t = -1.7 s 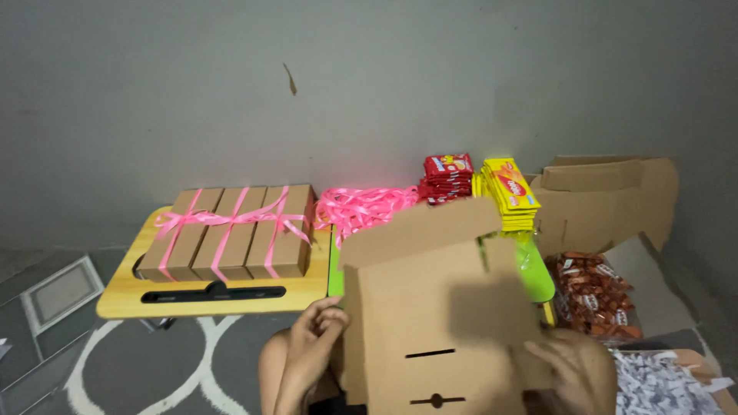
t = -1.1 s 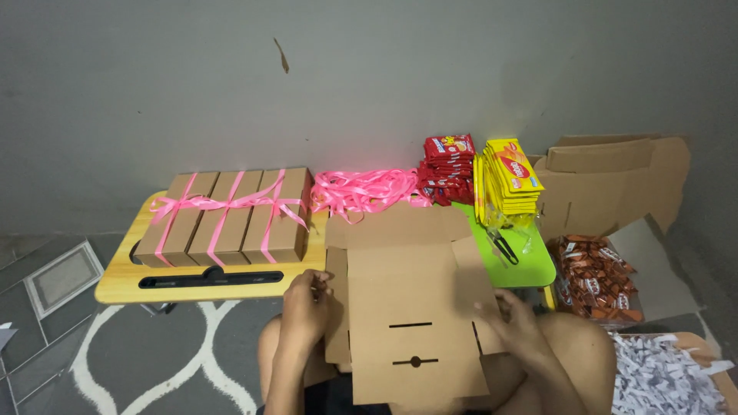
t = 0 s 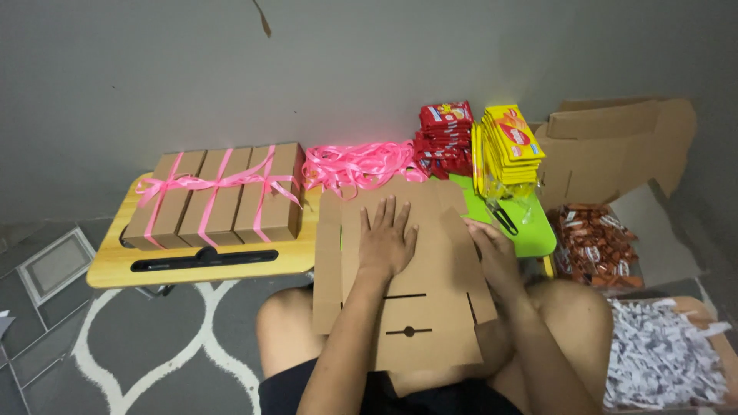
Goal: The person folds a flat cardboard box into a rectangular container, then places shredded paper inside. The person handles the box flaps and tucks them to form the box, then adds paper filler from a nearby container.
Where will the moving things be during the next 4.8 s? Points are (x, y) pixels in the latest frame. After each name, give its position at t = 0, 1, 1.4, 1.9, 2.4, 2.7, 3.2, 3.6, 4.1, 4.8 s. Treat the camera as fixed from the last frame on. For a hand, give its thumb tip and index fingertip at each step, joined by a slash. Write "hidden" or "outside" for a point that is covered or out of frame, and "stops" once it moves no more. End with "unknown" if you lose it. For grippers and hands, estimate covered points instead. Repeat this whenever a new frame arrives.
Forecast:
left hand: (416, 224)/(407, 205) (428, 229)/(408, 206) (440, 226)/(408, 211) (433, 224)/(410, 212) (431, 226)/(408, 209) (427, 219)/(408, 208) (435, 226)/(408, 206) (422, 211)/(409, 207) (429, 223)/(407, 208) (428, 224)/(407, 208)
right hand: (473, 227)/(466, 217) (454, 238)/(452, 225) (443, 242)/(444, 224) (477, 210)/(490, 187) (487, 247)/(486, 237) (458, 251)/(459, 242) (439, 279)/(434, 259) (457, 331)/(438, 290) (478, 268)/(491, 243) (472, 263)/(478, 214)

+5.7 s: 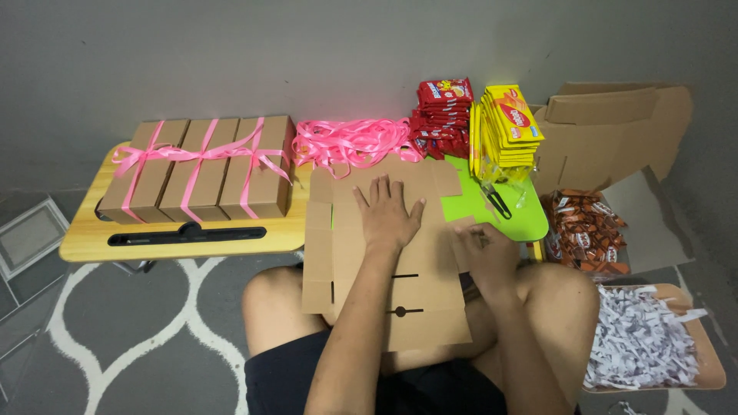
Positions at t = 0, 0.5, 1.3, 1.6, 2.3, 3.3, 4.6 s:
left hand: (421, 203)/(401, 186) (422, 202)/(402, 185) (422, 202)/(402, 186) (422, 203)/(402, 187) (322, 239)/(306, 223) (321, 240)/(326, 229) (337, 242)/(334, 237)
right hand: (461, 229)/(467, 230) (408, 253)/(420, 230) (414, 255)/(427, 228) (423, 249)/(429, 228) (472, 244)/(476, 215) (482, 242)/(482, 222) (478, 242)/(481, 221)

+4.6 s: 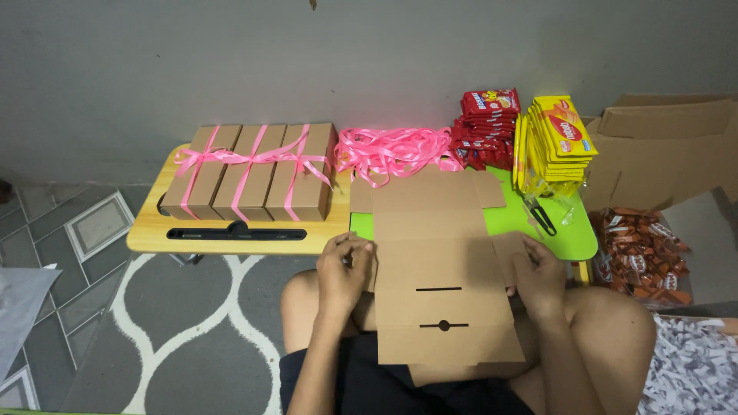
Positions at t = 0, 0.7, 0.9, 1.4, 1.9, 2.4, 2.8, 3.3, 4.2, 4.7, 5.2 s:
brown die-cut cardboard box blank: (434, 264) (429, 262) (430, 261) (429, 263) (429, 259) (431, 264) (421, 271) (428, 251) (448, 236) stops
left hand: (370, 248)/(367, 243) (415, 258)/(389, 232) (421, 259)/(392, 233) (414, 257)/(392, 235) (404, 253)/(391, 231) (398, 264)/(387, 232) (350, 264)/(340, 242) (370, 210)/(381, 195) (440, 232)/(438, 214) (437, 228)/(438, 214) (472, 256)/(438, 215)
right hand: (515, 257)/(519, 235) (473, 259)/(481, 232) (442, 273)/(468, 238) (439, 269)/(467, 241) (444, 260)/(465, 241) (476, 258)/(482, 241) (495, 253)/(499, 234) (492, 255)/(542, 235) (532, 245)/(577, 205) (517, 256)/(521, 219) (508, 262)/(518, 226)

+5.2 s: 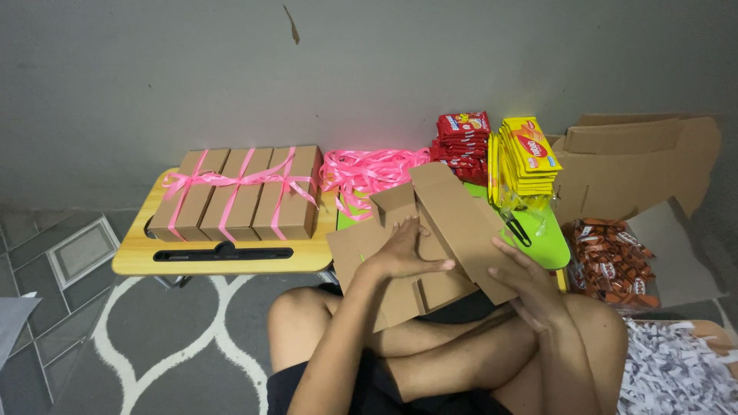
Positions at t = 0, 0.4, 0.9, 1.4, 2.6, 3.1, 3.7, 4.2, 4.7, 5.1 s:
brown die-cut cardboard box blank: (429, 249) (425, 250) (419, 254) (420, 256) (427, 262) (435, 254) (427, 261) stops
left hand: (453, 266)/(422, 230) (433, 261)/(422, 234) (431, 254)/(402, 206) (430, 257)/(409, 216) (425, 239)/(385, 202) (394, 199)/(365, 175) (387, 217)/(373, 200) (393, 221)/(377, 217) (390, 223)/(374, 219) (390, 220)/(379, 212)
right hand: (488, 272)/(496, 237) (471, 279)/(478, 241) (456, 286)/(460, 253) (457, 287)/(460, 253) (499, 264)/(518, 237) (516, 235)/(520, 225) (494, 211)/(500, 199) (480, 224)/(489, 220) (474, 226)/(496, 209) (472, 214)/(457, 182)

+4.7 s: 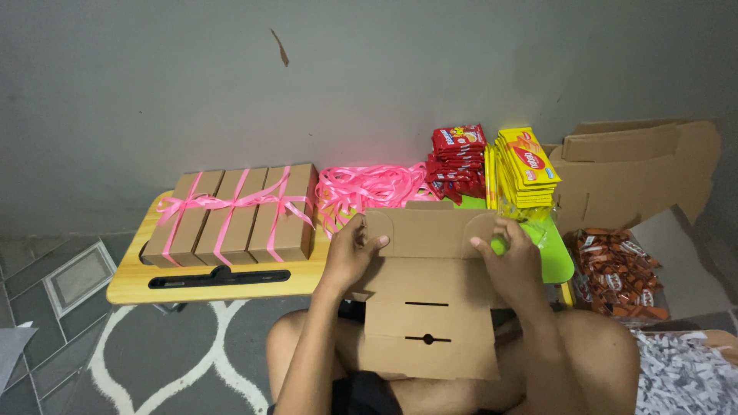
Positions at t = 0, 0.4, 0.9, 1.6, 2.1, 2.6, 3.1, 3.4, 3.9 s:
left hand: (387, 241)/(371, 237) (387, 238)/(376, 230) (385, 238)/(375, 230) (377, 228)/(363, 223) (380, 242)/(373, 236) (370, 246)/(382, 233) (384, 247)/(384, 226) (380, 242)/(371, 223) (370, 225)/(370, 223)
right hand: (474, 241)/(495, 223) (471, 230)/(454, 197) (468, 239)/(443, 216) (474, 261)/(479, 230) (473, 252)/(492, 252) (481, 243)/(479, 243) (471, 248)/(479, 231) (479, 261)/(493, 226) (477, 253)/(488, 230)

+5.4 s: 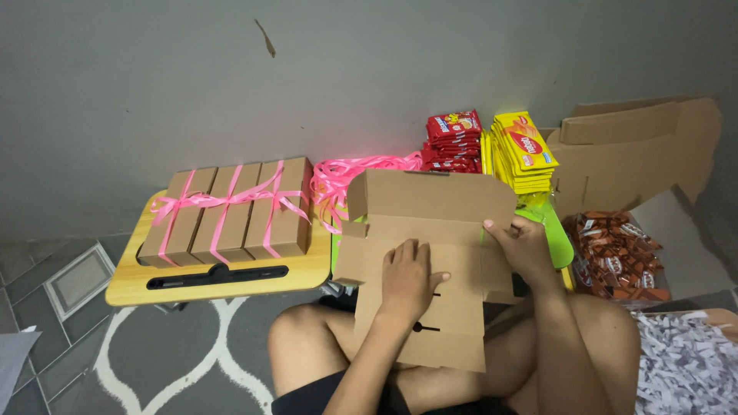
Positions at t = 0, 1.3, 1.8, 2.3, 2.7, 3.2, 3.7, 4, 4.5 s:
brown die-cut cardboard box blank: (421, 267) (420, 263) (421, 264) (417, 259) (417, 258) (426, 263) (449, 285) (450, 324) (412, 283)
left hand: (448, 275)/(426, 248) (447, 262)/(423, 245) (429, 260)/(419, 244) (344, 308)/(340, 270) (345, 300)/(348, 283) (358, 323)/(367, 319) (404, 362)/(386, 331) (482, 279)/(478, 194) (403, 225)/(407, 217)
right hand: (488, 224)/(501, 238) (495, 250)/(487, 217) (482, 295)/(479, 222) (490, 318)/(524, 260) (488, 297)/(507, 259) (491, 284)/(502, 272) (549, 277)/(546, 254) (562, 254)/(531, 236) (535, 192)/(504, 184)

